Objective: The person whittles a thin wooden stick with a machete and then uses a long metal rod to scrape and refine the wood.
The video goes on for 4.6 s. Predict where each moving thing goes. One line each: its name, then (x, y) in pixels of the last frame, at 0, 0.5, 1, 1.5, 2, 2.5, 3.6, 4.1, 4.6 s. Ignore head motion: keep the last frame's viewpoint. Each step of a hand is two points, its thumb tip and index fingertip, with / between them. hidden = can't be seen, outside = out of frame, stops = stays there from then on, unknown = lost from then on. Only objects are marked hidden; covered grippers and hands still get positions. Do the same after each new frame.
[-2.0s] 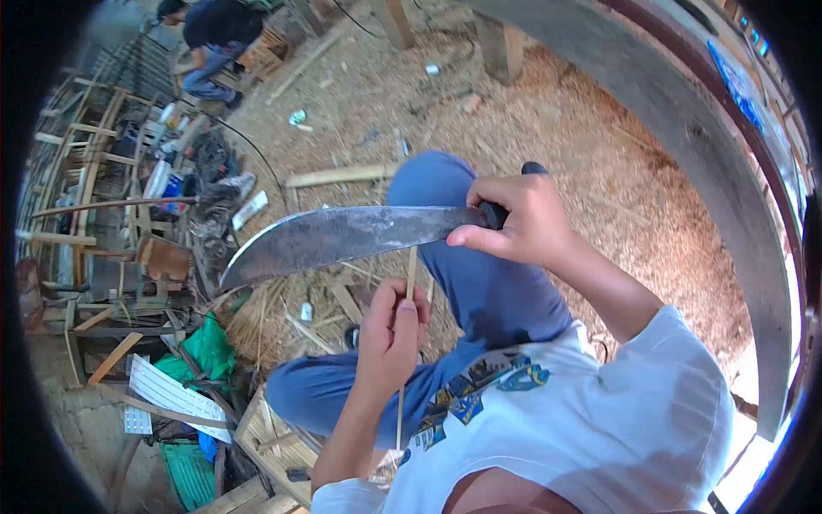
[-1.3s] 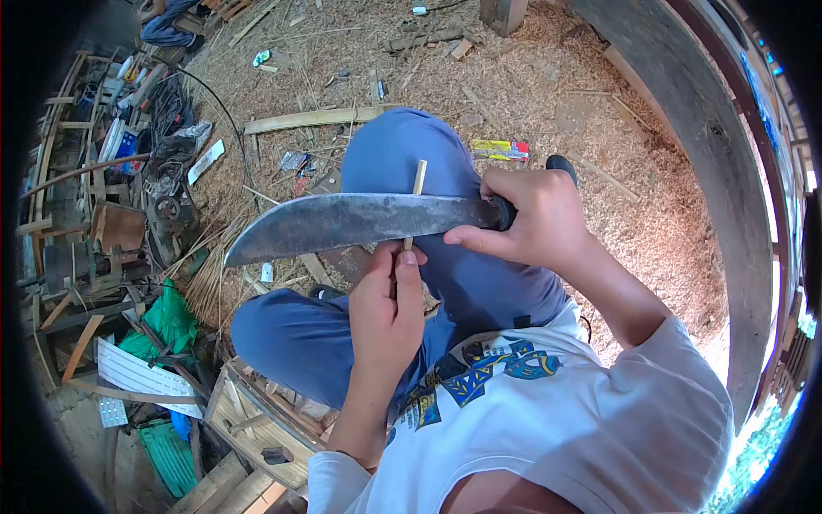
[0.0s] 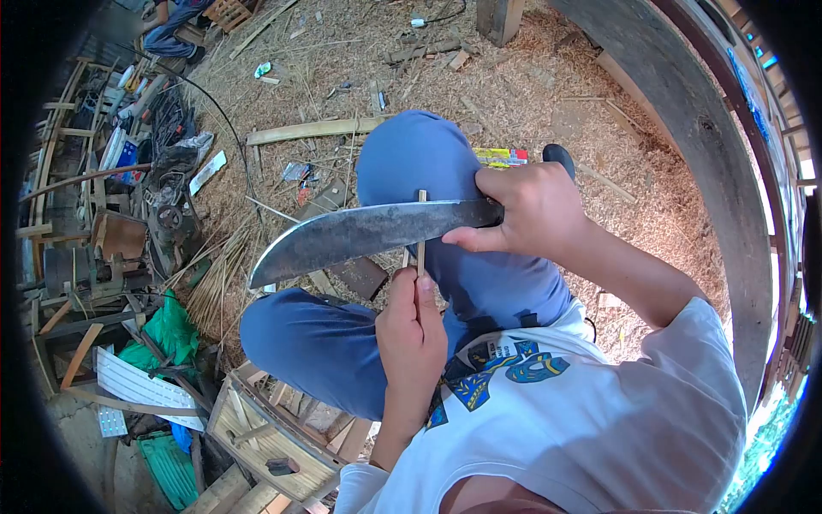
machete with black handle: (405, 224) (408, 233) (418, 217) (420, 180) (419, 214) (428, 209) (428, 205) (438, 197) (440, 197)
thin wooden stick: (420, 283) (425, 281) (432, 270) (413, 319) (436, 274) (439, 264) (447, 265) (452, 263) (440, 305)
left hand: (424, 281)/(427, 288) (429, 278)/(431, 277) (438, 265)/(433, 257) (423, 311)/(423, 312) (445, 258)/(452, 262) (449, 254)/(442, 241) (459, 253)/(459, 251) (465, 249)/(458, 237) (453, 284)/(449, 288)
right hand: (454, 246)/(507, 208) (457, 252)/(507, 209) (465, 244)/(518, 204) (468, 216)/(517, 192) (472, 237)/(520, 199) (474, 236)/(525, 196) (486, 228)/(533, 199) (486, 226)/(535, 194) (479, 228)/(530, 197)

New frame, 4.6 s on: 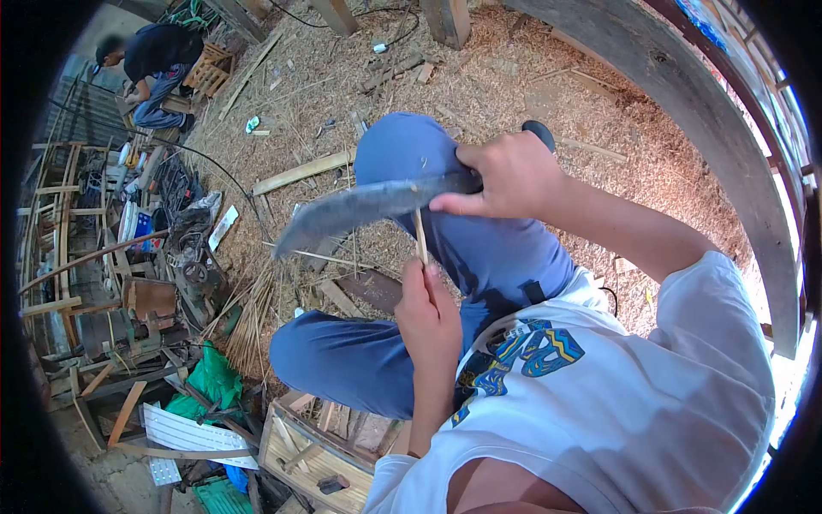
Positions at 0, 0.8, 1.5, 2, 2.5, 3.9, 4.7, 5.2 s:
machete with black handle: (405, 195) (401, 204) (405, 201) (389, 186) (395, 211) (389, 215) (398, 181) (397, 218)
thin wooden stick: (428, 289) (427, 250) (426, 261) (407, 296) (423, 267) (415, 279) (433, 299) (421, 265)
left hand: (434, 268)/(435, 273) (434, 236)/(435, 234) (432, 250)/(435, 250) (404, 283)/(420, 278) (423, 252)/(435, 250) (417, 264)/(426, 262) (438, 289)/(444, 289) (422, 250)/(435, 253)

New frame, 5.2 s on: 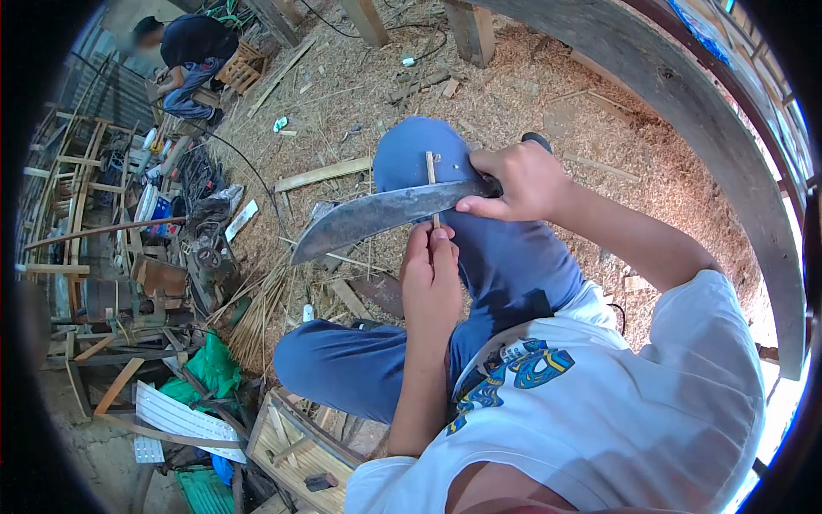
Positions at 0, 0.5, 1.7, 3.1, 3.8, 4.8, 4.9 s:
machete with black handle: (417, 202) (420, 197) (422, 177) (435, 190) (437, 175) (425, 178) (429, 146)
thin wooden stick: (437, 248) (437, 244) (426, 278) (440, 239) (447, 281) (441, 262) (445, 290)
left hand: (438, 233)/(451, 238) (441, 227)/(451, 233) (433, 269)/(440, 276) (445, 227)/(455, 234) (449, 271)/(456, 276) (447, 247)/(449, 255) (452, 280)/(453, 287)
right hand: (462, 213)/(497, 182) (463, 206)/(499, 179) (460, 192)/(498, 176) (466, 203)/(506, 180) (469, 190)/(510, 175) (463, 194)/(503, 177) (469, 171)/(499, 168)

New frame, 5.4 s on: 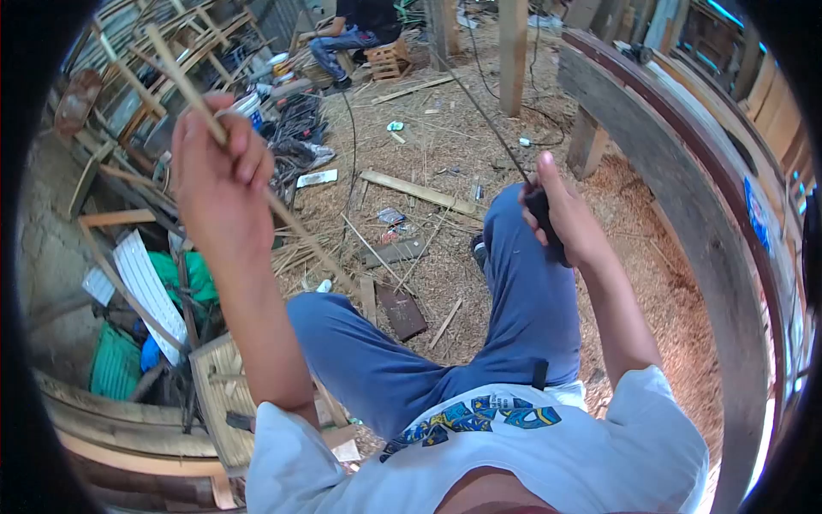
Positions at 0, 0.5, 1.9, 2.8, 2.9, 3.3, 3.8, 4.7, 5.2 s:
machete with black handle: (496, 132) (384, 219) (384, 243) (384, 243) (383, 244) (376, 243) (378, 251) (375, 262) (370, 257)
thin wooden stick: (250, 167) (334, 241) (332, 244) (354, 252) (356, 252) (367, 255) (372, 256) (358, 260) (370, 259)
left hand: (190, 114)/(229, 102) (321, 230)/(328, 225) (306, 228)/(309, 219) (332, 236)/(327, 230) (335, 237)/(331, 232) (345, 243)/(342, 238) (349, 240)/(347, 236) (336, 251)/(333, 247) (343, 251)/(339, 249)
right hand: (543, 152)/(527, 208) (375, 248)/(383, 260) (377, 279)/(383, 282) (379, 274)/(385, 278) (378, 274)/(385, 280) (378, 267)/(380, 283) stops

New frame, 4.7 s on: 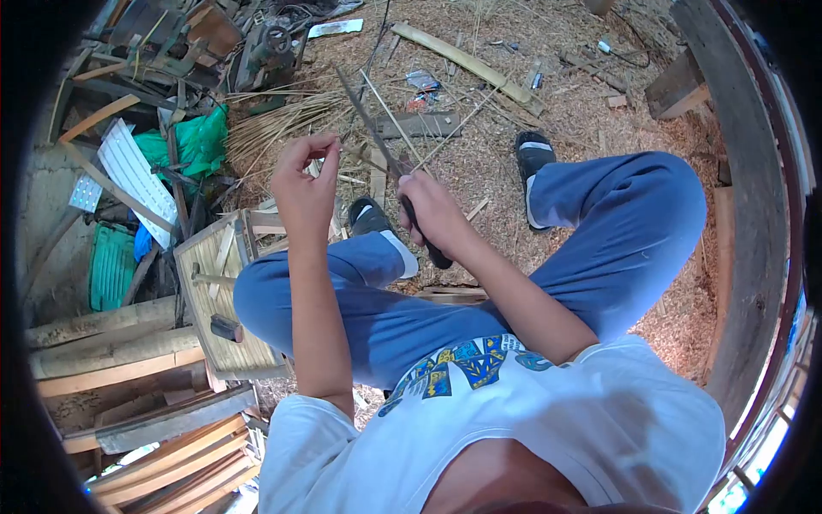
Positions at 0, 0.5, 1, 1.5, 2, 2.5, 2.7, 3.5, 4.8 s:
machete with black handle: (390, 163) (384, 161) (390, 163) (375, 176) (355, 188) (349, 184) (352, 180) (359, 180) (383, 180)
thin wooden stick: (366, 162) (383, 163) (403, 164) (406, 172) (395, 179) (385, 180) (386, 177) (387, 177) (362, 178)
left hand: (334, 147)/(330, 140) (344, 150)/(339, 146) (355, 151)/(346, 157) (360, 172)/(354, 175) (346, 193)/(340, 198) (342, 193)/(334, 198) (346, 191)/(339, 195) (342, 187)/(334, 189) (312, 174)/(308, 177)
right hand: (405, 178)/(402, 195) (402, 178)/(397, 204) (409, 177)/(402, 208) (396, 195)/(404, 214) (382, 211)/(393, 227) (376, 209)/(386, 226) (379, 207)/(382, 223) (383, 202)/(392, 217) (395, 196)/(395, 211)

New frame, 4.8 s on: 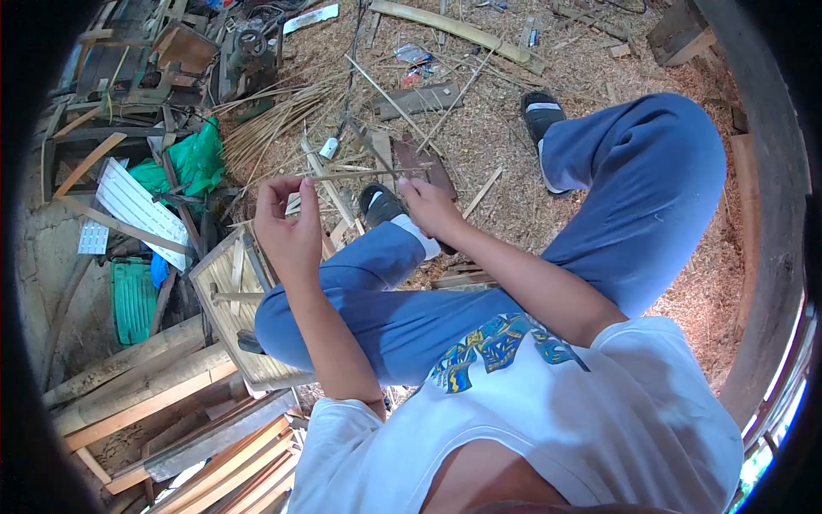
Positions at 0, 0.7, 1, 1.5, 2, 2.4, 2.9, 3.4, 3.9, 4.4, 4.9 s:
machete with black handle: (387, 167) (344, 181) (347, 179) (351, 170) (349, 173) (345, 178) (345, 182) (425, 174) (347, 180) (362, 157) (395, 168)
thin wooden stick: (361, 173) (381, 173) (387, 171) (386, 174) (389, 175) (388, 175) (393, 178) (377, 182) (363, 185) (348, 183) (363, 192)
left hand: (306, 181)/(302, 184) (330, 187)/(326, 184) (336, 187)/(333, 187) (338, 184)/(333, 190) (341, 189)/(336, 192) (340, 190)/(335, 196) (342, 194)/(336, 198) (324, 192)/(320, 194) (309, 203)/(305, 195) (297, 178)/(294, 182) (315, 180)/(309, 179)
right hand: (402, 183)/(405, 198) (372, 202)/(387, 213) (376, 202)/(391, 212) (379, 192)/(398, 216) (375, 195)/(392, 210) (374, 201)/(393, 216) (376, 203)/(396, 215) (417, 187)/(431, 204) (378, 228)/(393, 209) (389, 211)/(394, 186) (396, 222)/(407, 207)

